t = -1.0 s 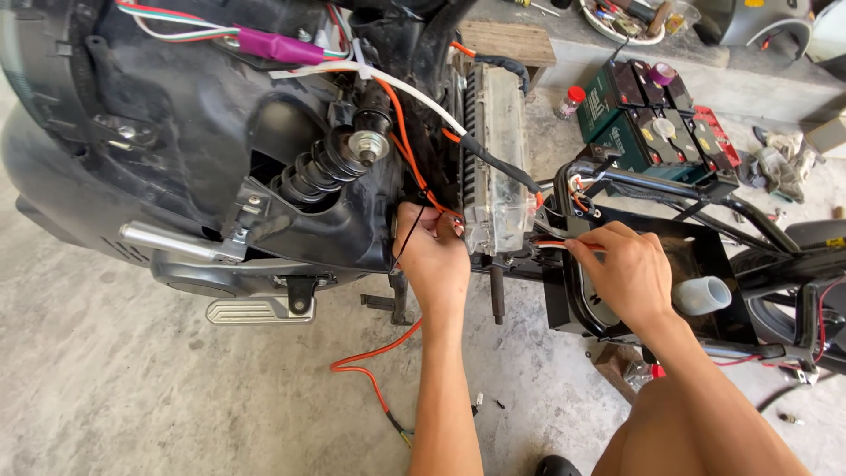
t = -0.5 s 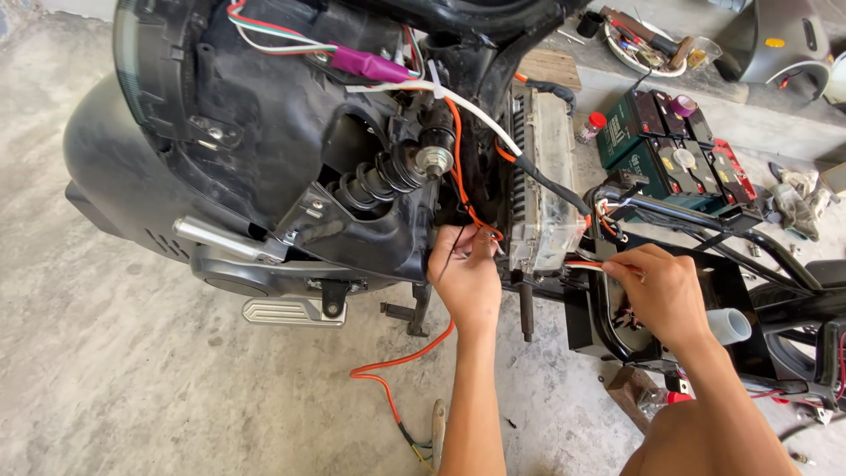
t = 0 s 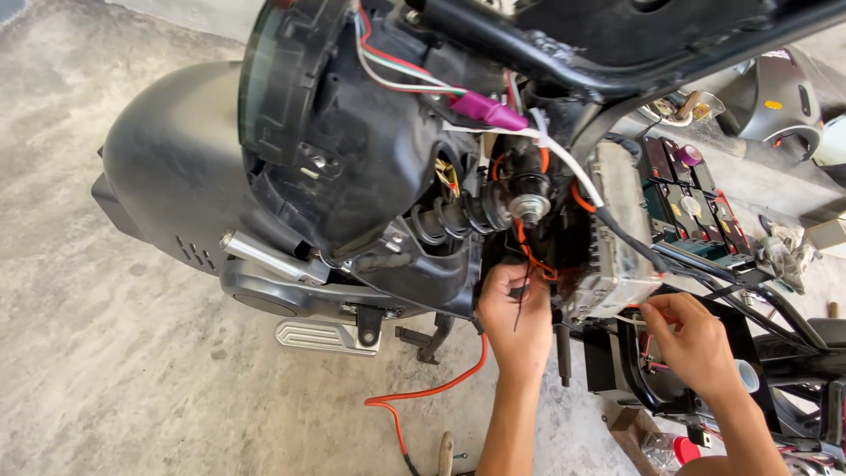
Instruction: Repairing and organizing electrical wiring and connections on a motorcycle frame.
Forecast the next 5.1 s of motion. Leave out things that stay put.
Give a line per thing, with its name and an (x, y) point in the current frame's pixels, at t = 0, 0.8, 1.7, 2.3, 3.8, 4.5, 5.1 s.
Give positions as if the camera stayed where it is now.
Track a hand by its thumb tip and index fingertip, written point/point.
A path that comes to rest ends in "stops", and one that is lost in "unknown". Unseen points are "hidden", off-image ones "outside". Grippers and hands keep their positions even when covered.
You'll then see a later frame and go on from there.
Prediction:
orange and white wire bundle: (632, 315) (640, 337) (660, 341) (649, 336) (618, 322) (621, 324) (628, 322)
right hand: (647, 309)/(652, 304) (668, 324)/(649, 332) (685, 326)/(678, 314) (665, 322)/(667, 306) (609, 322)/(620, 318) (609, 324)/(621, 323) (622, 326)/(622, 320)

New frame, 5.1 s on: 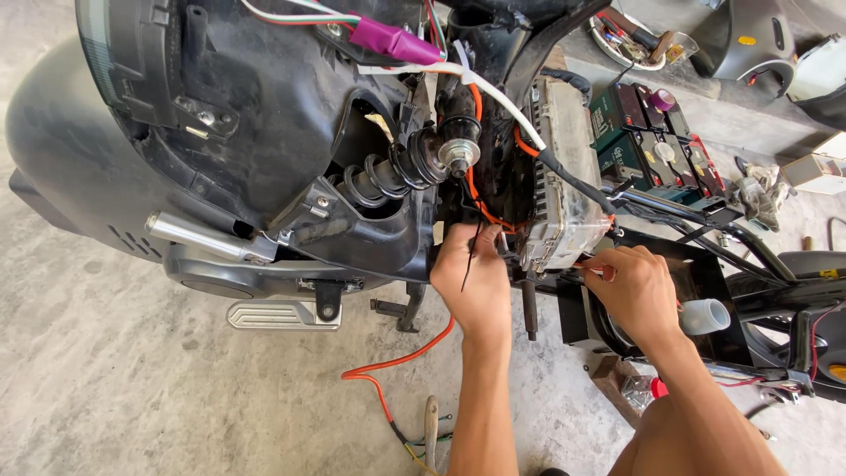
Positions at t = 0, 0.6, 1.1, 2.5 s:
left hand: (489, 224)/(487, 225) (494, 227)/(489, 255) (484, 229)/(490, 272) (458, 253)/(461, 236)

